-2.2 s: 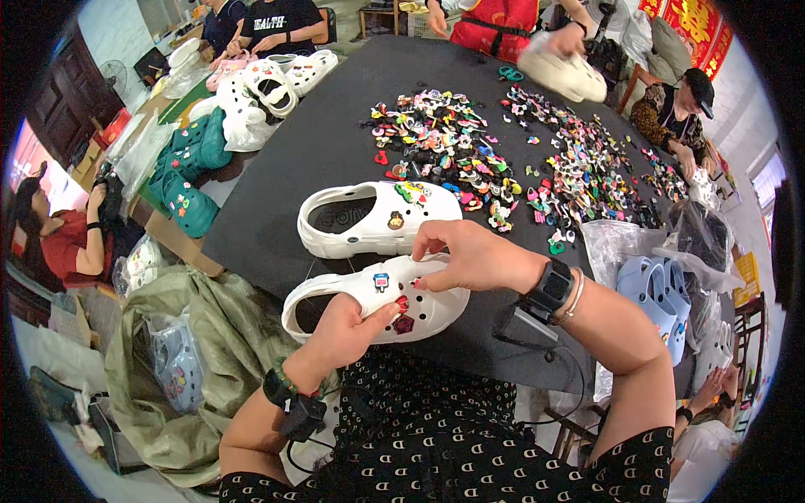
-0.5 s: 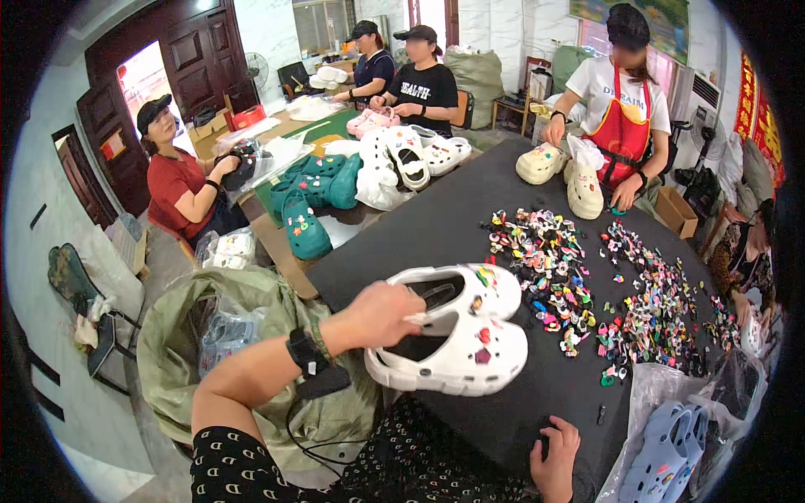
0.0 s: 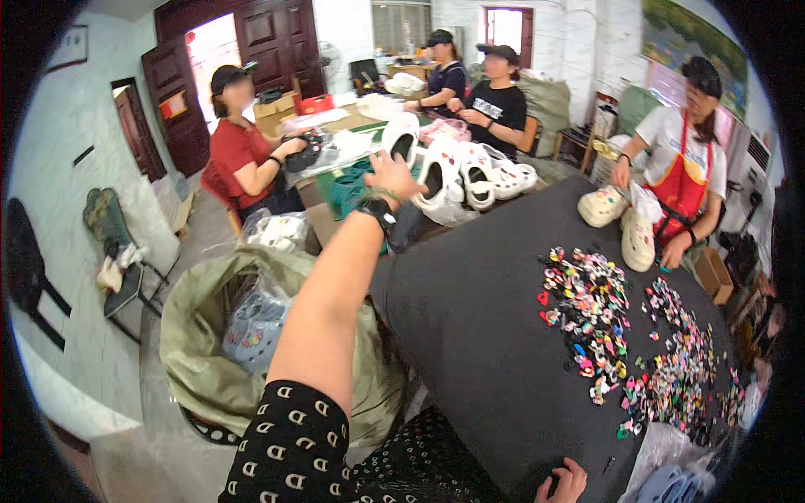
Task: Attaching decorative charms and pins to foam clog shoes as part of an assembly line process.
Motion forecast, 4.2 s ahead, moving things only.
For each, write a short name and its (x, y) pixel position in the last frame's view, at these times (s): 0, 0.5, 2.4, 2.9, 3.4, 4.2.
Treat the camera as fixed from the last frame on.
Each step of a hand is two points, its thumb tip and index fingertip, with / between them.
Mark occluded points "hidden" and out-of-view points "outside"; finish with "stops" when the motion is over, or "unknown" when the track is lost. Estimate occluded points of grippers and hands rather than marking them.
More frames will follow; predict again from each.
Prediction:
white clog with red and purple charms: (438, 176) (454, 206) stops
white clog with green and brown charms: (400, 138) (400, 158) stops
large green woven sack: (264, 346) (264, 346) (283, 356) (270, 368) (267, 369) (267, 358)
left hand: (423, 192)/(397, 157) (396, 335)/(388, 311) (272, 468)/(258, 453) (194, 425)/(187, 405) (333, 371)/(323, 361) (299, 379)/(284, 369)

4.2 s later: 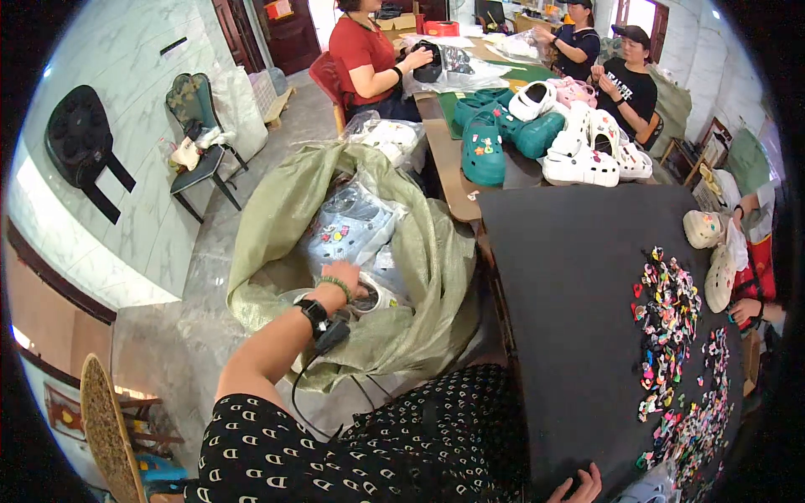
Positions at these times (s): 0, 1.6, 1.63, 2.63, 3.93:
bagged pair of cream-white clogs: (375, 299) (373, 253) (375, 251) (353, 252) (650, 375)
bagged pair of light blue clogs: (352, 229) (337, 215) (339, 213) hidden (670, 370)
left hand: (367, 288)/(354, 274) (393, 222)/(381, 205) (395, 223)/(381, 204) (326, 199)/(314, 212) (651, 411)/(648, 391)
right hand: (574, 479)/(585, 471) (573, 480)/(584, 472) (573, 480)/(584, 472) (571, 481)/(581, 476) outside/(599, 487)

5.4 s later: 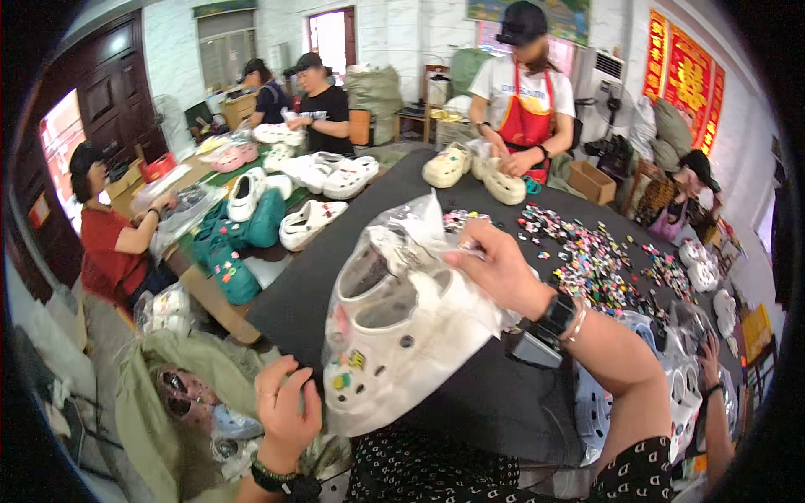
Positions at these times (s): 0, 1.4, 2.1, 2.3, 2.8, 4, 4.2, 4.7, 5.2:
bagged pair of cream-white clogs: (402, 314) (650, 276) stops
light blue clog with pink heart charm: (594, 409) (594, 409) (602, 400) (601, 399) (562, 389) (442, 361) (441, 362) (437, 356) (449, 366)
light blue clog with blue and yellow charms: (635, 333) (635, 333) (646, 371) (642, 366) (601, 345) (447, 307) (447, 310) (454, 310) (474, 313)
clear plastic bag: (612, 328) (612, 328) (607, 337) (591, 344) (479, 322) (259, 257) (255, 263) (214, 228) (154, 168)
left hand: (309, 385)/(305, 374) (391, 369)/(391, 361) (595, 342)/(593, 321) (590, 343)/(578, 334) (429, 279)/(416, 285) (281, 300)/(279, 263) (273, 298)/(274, 281) (200, 236)/(199, 235) (264, 271)/(253, 251)
right hand: (446, 259)/(467, 254) (638, 368)/(646, 331) (622, 417)/(629, 387) (625, 418)/(631, 387) (625, 424)/(634, 386) (512, 391)/(502, 363) (510, 389)/(498, 363) (505, 389)/(496, 365) (503, 378)/(493, 361)

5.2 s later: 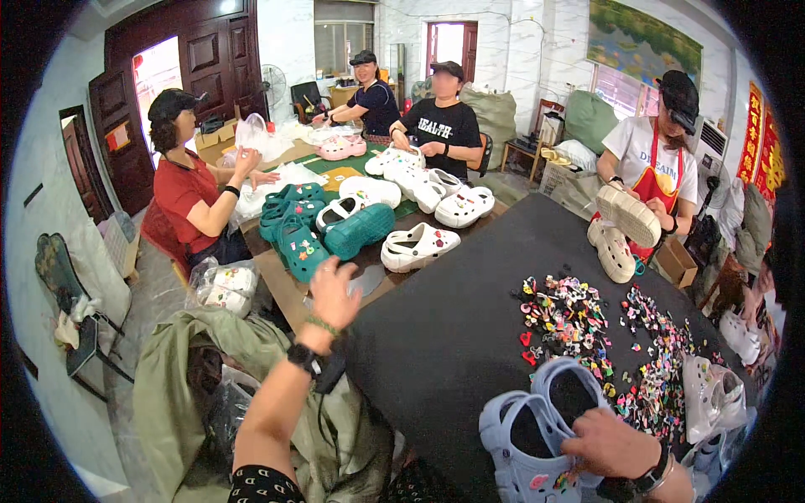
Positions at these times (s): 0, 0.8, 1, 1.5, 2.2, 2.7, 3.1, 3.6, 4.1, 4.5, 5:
light blue clog with pink heart charm: (528, 450) (510, 438) (513, 441) (504, 437) (493, 435) (490, 438) (497, 441) (496, 448) (494, 445) (491, 448) (485, 452)
light blue clog with blue and yellow charms: (576, 409) (542, 388) stops
small white and green charm: hidden hidden hidden hidden hidden hidden hidden (603, 426) (613, 421) (547, 450) (522, 458)
left hand: (357, 291)/(352, 266) (490, 457)/(499, 435) (520, 459)/(526, 427) (546, 423)/(518, 424) (527, 419)/(529, 424) (525, 430)/(525, 431) (534, 432)/(534, 435) (528, 459)/(528, 446) (521, 453)/(526, 445) (523, 458)/(532, 444) (516, 470)/(527, 454)
right hand: (572, 473)/(571, 455) (549, 477)/(553, 442) (545, 500)/(568, 466) outside/(563, 476) (579, 475)/(583, 461) (581, 410)/(584, 403) (587, 419)/(593, 408) (601, 432)/(607, 419) (610, 427)/(613, 417) (555, 451)/(557, 441) (528, 455)/(531, 436)

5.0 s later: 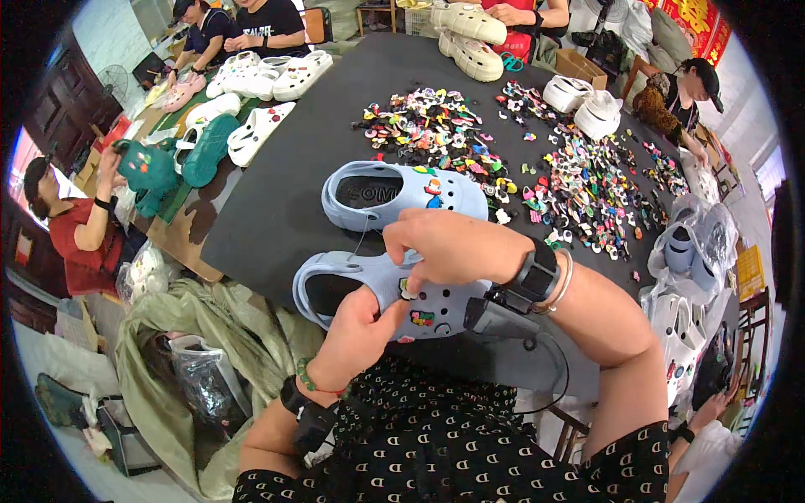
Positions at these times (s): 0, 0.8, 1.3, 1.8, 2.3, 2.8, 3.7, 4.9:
light blue clog with pink heart charm: (387, 297) (377, 285) (350, 277) stops
small white and green charm: (407, 289) (383, 257) (354, 241) hidden hidden hidden hidden hidden
small pink charm: hidden hidden hidden hidden hidden hidden (464, 191) (441, 196)
left hand: (408, 307)/(416, 284) (382, 269)/(388, 276) (334, 240)/(323, 246) (404, 179)/(388, 184) (414, 182)/(389, 198) (420, 176)/(394, 194) (421, 194)/(421, 194) (429, 192)/(416, 202)
right hand: (414, 284)/(404, 260) (442, 270)/(435, 231) (529, 271)/(532, 257) (497, 227)/(503, 217) (515, 219)/(516, 207) (507, 220)/(511, 206) (462, 196)/(459, 183) (447, 201)/(444, 165)

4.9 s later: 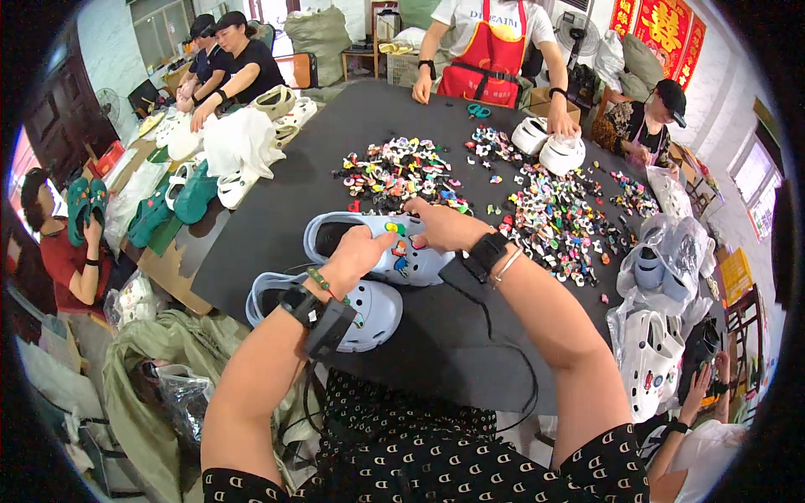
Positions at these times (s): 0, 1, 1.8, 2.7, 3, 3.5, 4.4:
light blue clog with pink heart charm: (326, 313) (330, 309) (297, 291) (197, 163) stops
light blue clog with blue and yellow charms: (381, 248) (311, 249) (261, 231) (235, 130) stops
small white and green charm: hidden (345, 276) (307, 260) hidden hidden hidden hidden
small pink charm: (413, 240) (352, 219) (304, 207) hidden hidden hidden hidden
pair of white clogs with red and blue charms: (653, 362) (653, 362) (653, 362) (653, 362) (653, 362) (653, 362) (631, 371)
clear plastic bag: (630, 346) (630, 346) (630, 346) (630, 346) (630, 346) (630, 346) (611, 357)
left hand: (400, 237)/(390, 247) (284, 295)/(280, 261) (257, 284)/(243, 273) (248, 218)/(244, 204) (295, 284)/(291, 272) (356, 304)/(347, 285) (419, 314)/(415, 291)
right hand: (418, 245)/(415, 212) (496, 347)/(498, 327) (497, 341)/(497, 329) (499, 351)/(501, 341) (483, 344)/(485, 335) (485, 350)/(487, 337) (643, 359)/(645, 357)

